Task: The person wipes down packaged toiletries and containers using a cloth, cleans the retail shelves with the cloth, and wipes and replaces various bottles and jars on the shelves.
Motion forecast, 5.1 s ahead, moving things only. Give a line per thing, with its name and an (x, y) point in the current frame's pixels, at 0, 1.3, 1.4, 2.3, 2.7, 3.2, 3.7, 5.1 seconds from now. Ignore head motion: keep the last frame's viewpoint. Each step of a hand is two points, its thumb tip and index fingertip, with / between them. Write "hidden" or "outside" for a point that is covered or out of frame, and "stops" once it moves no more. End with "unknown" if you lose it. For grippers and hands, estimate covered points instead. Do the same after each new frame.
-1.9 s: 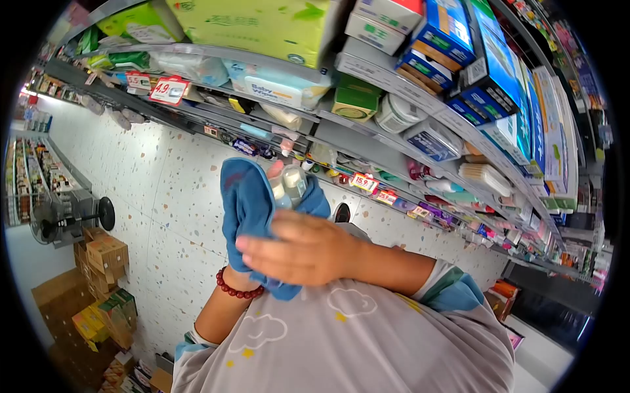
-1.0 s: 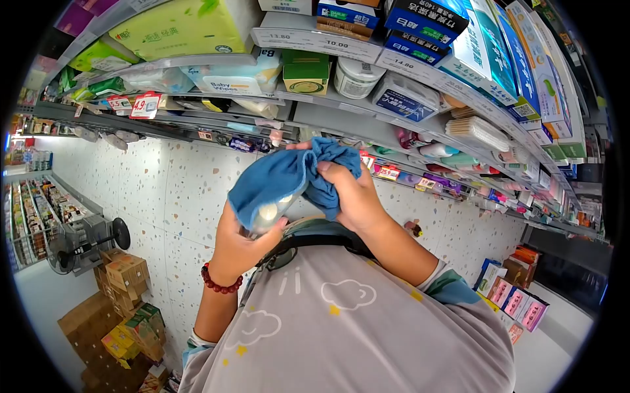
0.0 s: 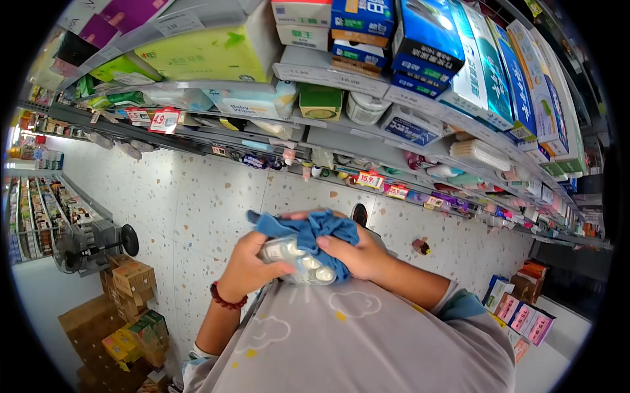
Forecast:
blue cleaning cloth: (315, 234) (220, 223) (202, 216) (202, 252) (205, 265) (177, 245) (185, 224) (204, 255)
clear Spes three-bottle travel pack: (298, 261) hidden hidden (216, 273) (234, 256) (237, 254) (240, 252) hidden
left hand: (295, 271)/(291, 240) (219, 215)/(256, 185) (212, 218)/(248, 187) (180, 258)/(202, 224) (200, 243)/(221, 214) (191, 247)/(214, 214) (238, 273)/(245, 199) (222, 223)/(261, 193)
right hand: (315, 239)/(296, 220) (241, 267)/(217, 241) (232, 264)/(209, 229) (218, 286)/(187, 254) (219, 294)/(187, 273) (211, 274)/(177, 242) (205, 249)/(173, 198) (207, 266)/(172, 240)

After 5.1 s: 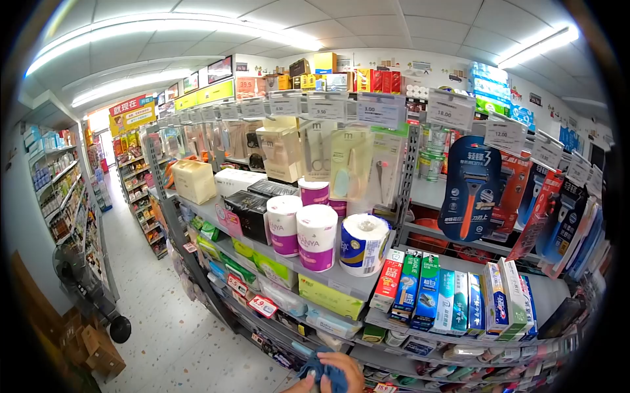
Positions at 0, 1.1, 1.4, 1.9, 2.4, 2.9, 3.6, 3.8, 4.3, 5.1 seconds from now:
blue cleaning cloth: (327, 373) (313, 352) (346, 369) (346, 362) (349, 354) (356, 374) (358, 370) (348, 370) (360, 378) outside
clear Spes three-bottle travel pack: hidden hidden hidden hidden (314, 370) (317, 374) outside (336, 391) (327, 381) (347, 387)
right hand: (319, 381)/(318, 363) outside/(320, 368) (340, 374)/(344, 349) (338, 377)/(350, 346) (337, 372)/(347, 342) (348, 382)/(359, 355) (347, 380)/(359, 359) outside/(336, 381) (353, 383)/(361, 363) (353, 382)/(337, 382)

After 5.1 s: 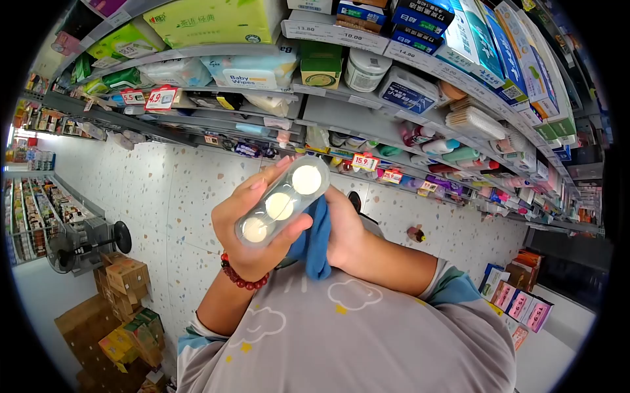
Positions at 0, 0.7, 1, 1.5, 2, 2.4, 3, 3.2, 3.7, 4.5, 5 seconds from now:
blue cleaning cloth: (314, 239) (327, 193) (349, 228) (310, 218) (258, 218) (309, 233) (374, 201) (389, 200) (400, 200) (399, 217) (385, 221)
clear Spes three-bottle travel pack: (282, 203) (293, 225) (274, 200) (268, 198) (250, 165) (315, 118) (316, 109) (308, 110) hidden hidden hidden
left hand: (314, 227)/(256, 189) (315, 231)/(297, 209) (233, 171)/(270, 166) (249, 203)/(251, 187) (250, 181)/(240, 164) (321, 136)/(305, 120) (332, 111)/(311, 102) (325, 106)/(306, 95) (322, 119)/(299, 106) (380, 114)/(377, 103) (332, 195)/(313, 180)
right hand: (308, 174)/(279, 179) (322, 204)/(315, 176) (358, 188)/(337, 213) (288, 186)/(287, 197) (251, 211)/(276, 187) (297, 219)/(312, 211) (366, 191)/(366, 187) (381, 190)/(378, 189) (397, 195)/(391, 188) (396, 226)/(393, 209) (386, 222)/(378, 216)

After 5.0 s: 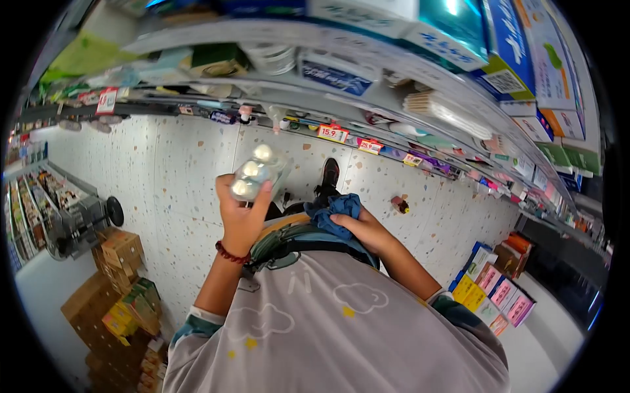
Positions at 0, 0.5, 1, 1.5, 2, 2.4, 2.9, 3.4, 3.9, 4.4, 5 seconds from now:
blue cleaning cloth: (337, 211) (198, 197) (153, 231) (164, 244) (135, 242) (144, 246) (174, 243) (176, 214) (193, 213) (165, 203) (149, 214)
clear Spes three-bottle travel pack: (258, 174) (172, 220) (137, 238) (137, 238) (139, 252) (157, 254) (157, 248) (172, 243) (174, 229) (160, 235) (175, 206)
left hand: (265, 189)/(246, 172) (162, 219)/(175, 201) (133, 240)/(141, 218) (132, 238)/(145, 222) (137, 265)/(155, 245) (163, 271)/(170, 250) (146, 254)/(160, 234) (169, 246)/(181, 215) (163, 241)/(189, 203) (155, 230)/(185, 212) (146, 194)/(177, 199)
right hand: (334, 215)/(332, 203) (190, 203)/(207, 174) (145, 235)/(152, 211) (156, 240)/(164, 226) (140, 257)/(126, 239) (149, 260)/(138, 242) (171, 256)/(172, 229) (172, 234)/(183, 206) (185, 222)/(204, 205) (166, 214)/(167, 193) (145, 239)/(136, 224)

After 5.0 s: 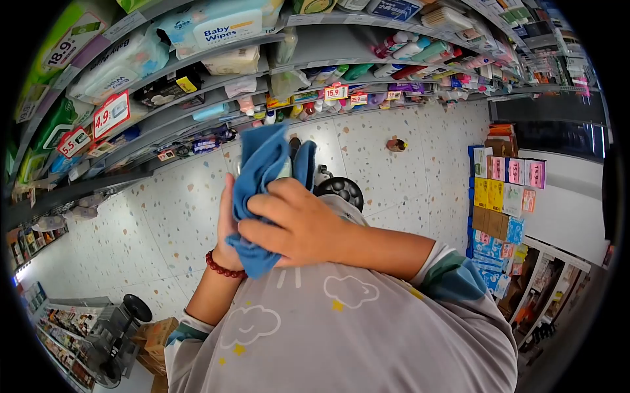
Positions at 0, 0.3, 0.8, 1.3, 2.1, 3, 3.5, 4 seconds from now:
blue cleaning cloth: (260, 192) (243, 193) (255, 163) (276, 160) (279, 189) (300, 178) (276, 195) (252, 210)
clear Spes three-bottle travel pack: (278, 177) (274, 168) (256, 216) (253, 210) (210, 193) (229, 194) (239, 214) (229, 195)
left hand: (228, 185)/(272, 172) (220, 203)/(248, 182) (214, 187)/(256, 165) (231, 208)/(255, 189) (190, 205)/(203, 168) (190, 187)/(219, 165) (202, 186)/(235, 163) (192, 176)/(261, 153)
right hand: (259, 241)/(249, 214) (251, 251)/(230, 223) (255, 198)/(255, 151) (280, 184)/(279, 147) (269, 196)/(267, 166) (294, 168)/(288, 161) (272, 225)/(278, 175) (264, 270)/(252, 250)

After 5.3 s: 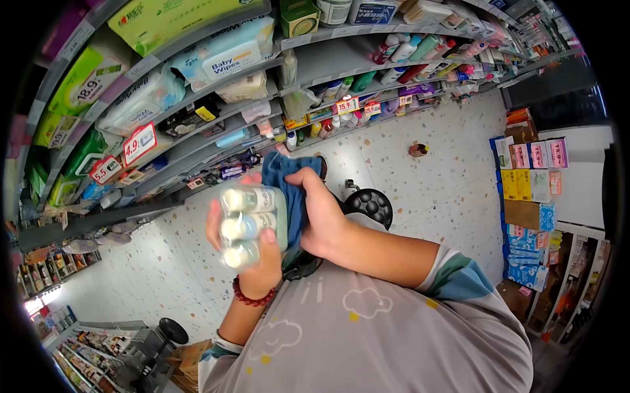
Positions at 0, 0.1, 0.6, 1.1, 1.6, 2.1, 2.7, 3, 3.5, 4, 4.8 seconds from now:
blue cleaning cloth: (291, 196) (287, 207) (353, 182) (390, 126) (395, 136) (434, 116) outside outside outside (397, 98) (334, 61)
clear Spes three-bottle travel pack: (288, 68) (288, 68) (288, 68) (288, 68) (284, 84) (323, 85) outside outside outside hidden hidden
clear Spes three-bottle travel pack: (252, 224) (241, 222) (291, 168) (347, 134) (362, 130) (402, 105) outside outside outside hidden hidden
left hand: (271, 231)/(208, 195) (276, 228)/(209, 193) (284, 159)/(284, 148) (353, 136)/(347, 115) (300, 79)/(271, 82) (322, 102)/(310, 83) unknown
right hand: (287, 173)/(265, 182) (282, 194)/(265, 203) (345, 163)/(331, 174) (376, 140)/(362, 118) (381, 128)/(373, 124) (420, 111)/(415, 98) outside outside unknown

